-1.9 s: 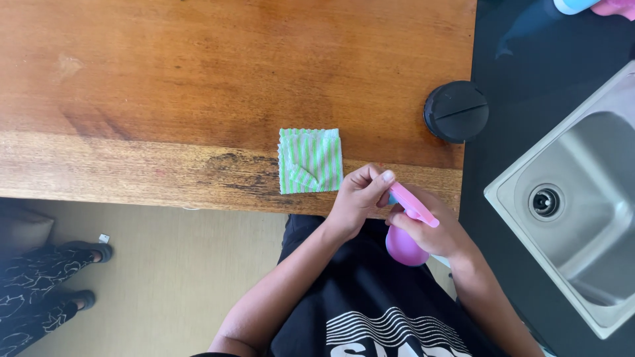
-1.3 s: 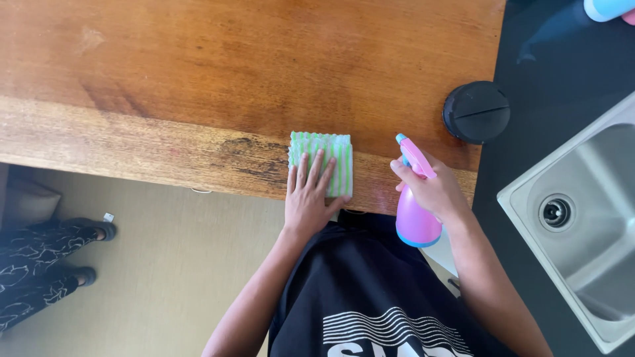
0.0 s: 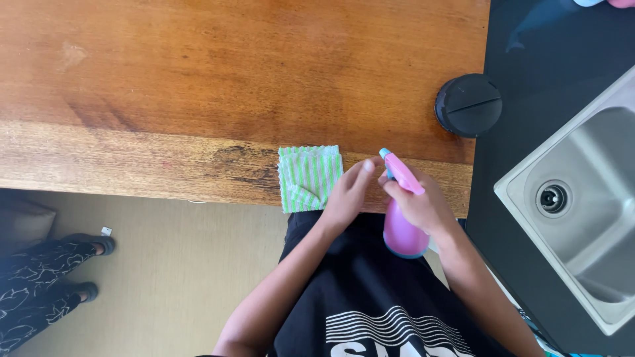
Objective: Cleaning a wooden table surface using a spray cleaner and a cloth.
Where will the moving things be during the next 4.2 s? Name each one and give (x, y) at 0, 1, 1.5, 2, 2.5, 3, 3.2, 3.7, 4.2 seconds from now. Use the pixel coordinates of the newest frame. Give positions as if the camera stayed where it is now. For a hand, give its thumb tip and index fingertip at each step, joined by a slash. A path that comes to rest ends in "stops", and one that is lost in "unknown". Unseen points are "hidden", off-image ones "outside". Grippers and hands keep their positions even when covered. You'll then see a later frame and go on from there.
green and white striped cloth: (311, 178) (367, 120) (364, 102) (319, 4) outside outside outside outside outside
pink spray bottle with blue nozzle: (405, 215) (417, 216) (426, 189) (417, 105) (510, 7) (493, 10) stops
red candle in glass with metal rim: hidden hidden outside outside outside outside outside outside (291, 55)
left hand: (363, 161)/(388, 163) (383, 151)/(385, 117) (382, 128)/(376, 94) (358, 35)/outside outside (378, 6)/outside (374, 6)/outside outside (306, 14)/outside
right hand: (384, 186)/(381, 175) (394, 185)/(394, 178) (420, 161)/(419, 155) (427, 75)/(429, 64) outside outside (470, 32)/outside outside outside

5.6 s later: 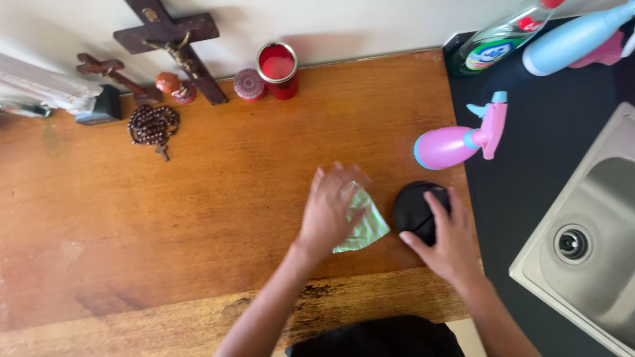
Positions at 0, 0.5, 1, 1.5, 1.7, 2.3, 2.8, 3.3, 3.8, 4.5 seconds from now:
green and white striped cloth: (357, 218) (316, 221) (315, 218) (310, 214) (322, 152) (211, 120) (211, 126) (282, 211) (419, 278) (337, 309)
round black lidded container: (424, 212) (350, 91) (346, 69) (336, 82) stops
left hand: (367, 205)/(366, 176) (326, 236)/(324, 210) (326, 233)/(322, 206) (266, 232)/(258, 213) (227, 207)/(200, 193) (225, 199)/(202, 179) (225, 201)/(203, 182) (227, 204)/(201, 186) (351, 346)/(339, 312) (294, 339)/(286, 310)
right hand: (405, 234)/(430, 193) (329, 109)/(353, 68) (325, 84)/(350, 43) (300, 242)/(292, 211) (313, 171)/(319, 139) (191, 137)/(201, 105) (202, 146)/(203, 116) (267, 228)/(273, 197) (402, 293)/(413, 262) (315, 318)/(333, 285)

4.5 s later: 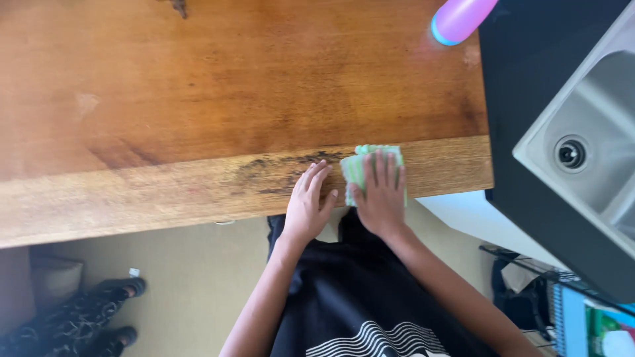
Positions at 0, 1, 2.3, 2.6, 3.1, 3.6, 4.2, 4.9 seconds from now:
green and white striped cloth: (374, 176) (268, 16) (223, 6) (222, 56) (216, 35) (238, 72) (253, 134) (238, 67)
left hand: (336, 193)/(329, 167) (250, 112)/(230, 89) (184, 75)/(164, 51) (182, 71)/(163, 47) (181, 68)/(164, 45) (187, 70)/(168, 49) (192, 70)/(169, 47) (191, 70)/(174, 46)
right hand: (353, 185)/(370, 155) (245, 23)/outside (197, 9)/outside (202, 69)/(210, 38) (193, 43)/(205, 13) (213, 83)/(228, 54) (231, 146)/(242, 117) (215, 79)/(225, 48)

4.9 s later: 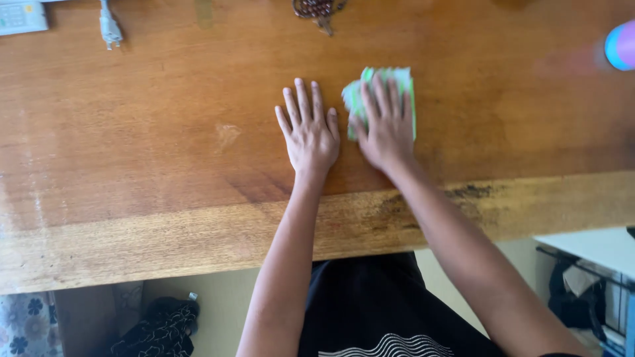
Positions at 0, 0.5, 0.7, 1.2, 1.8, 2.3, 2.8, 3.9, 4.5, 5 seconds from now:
green and white striped cloth: (380, 104) (385, 205) (390, 206) (379, 118) (368, 230) (276, 217) (225, 252) (320, 143) (296, 60) (314, 157)
pink spray bottle with blue nozzle: (622, 45) (622, 45) (622, 45) outside (594, 176) (424, 257) (381, 261) (490, 216) (491, 201) (491, 200)
left hand: (333, 110)/(314, 83) (416, 214)/(406, 179) (422, 210)/(406, 176) (409, 113)/(391, 82) (396, 226)/(376, 200) (249, 219)/(267, 194) (181, 257)/(216, 223) (352, 170)/(339, 136) (331, 89)/(319, 51) (345, 183)/(333, 150)
right hand: (352, 117)/(365, 82) (411, 202)/(404, 179) (524, 150)/(525, 141) outside (597, 170)/(617, 123) (394, 242)/(396, 233) (346, 244)/(352, 221) (496, 201)/(530, 187) (503, 183)/(542, 174) (501, 183)/(548, 176)

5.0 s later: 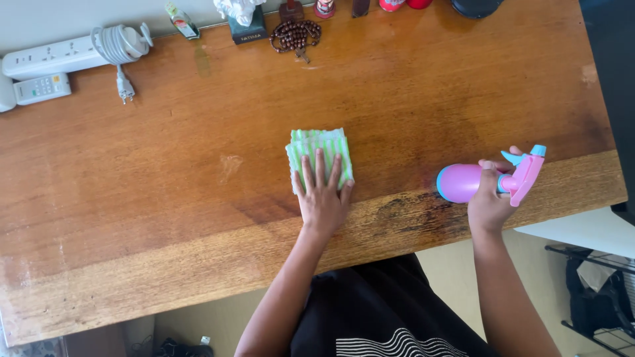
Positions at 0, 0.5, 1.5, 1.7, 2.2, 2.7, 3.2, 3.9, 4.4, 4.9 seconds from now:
green and white striped cloth: (319, 161) (316, 73) (345, 89) (355, 165) (322, 133) (303, 190) (238, 91) (262, 94) (249, 92) (255, 162)
left hand: (350, 180)/(336, 153) (342, 93)/(333, 67) (370, 112)/(363, 82) (376, 198)/(374, 167) (347, 159)/(342, 131) (334, 211)/(323, 184) (274, 112)/(258, 83) (294, 115)/(281, 85) (284, 112)/(269, 84) (291, 176)/(273, 151)
right hand: (489, 165)/(527, 152) (485, 162)/(528, 148) (490, 161)/(521, 147) (487, 162)/(521, 148) (491, 162)/(526, 147) (478, 162)/(520, 148) (477, 160)/(518, 149) (476, 160)/(519, 152) (475, 158)/(511, 148) (485, 158)/(526, 144)

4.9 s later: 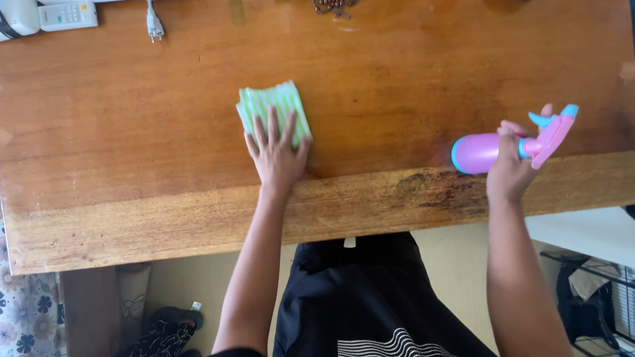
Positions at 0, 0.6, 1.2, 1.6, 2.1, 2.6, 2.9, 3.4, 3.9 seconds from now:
green and white striped cloth: (274, 117) (310, 229) (266, 265) (283, 204) (310, 138) (336, 165) (317, 152) (313, 105) (230, 30)
pink spray bottle with blue nozzle: (504, 151) (423, 281) (393, 292) (377, 269) (484, 186) (486, 165) stops
left hand: (308, 138)/(292, 110) (318, 252)/(318, 229) (249, 274)/(253, 254) (305, 234)/(301, 209) (343, 166)/(341, 137) (363, 190)/(361, 163) (292, 152)/(289, 131) (197, 104)/(175, 84) (193, 103)/(173, 80)
right hand: (509, 128)/(553, 114) (408, 268)/(411, 241) (373, 287)/(377, 278) (362, 258)/(367, 233) (491, 169)/(526, 154) (469, 205)/(484, 209) (335, 181)/(341, 153) (286, 119)/(301, 92) (213, 53)/(218, 19)

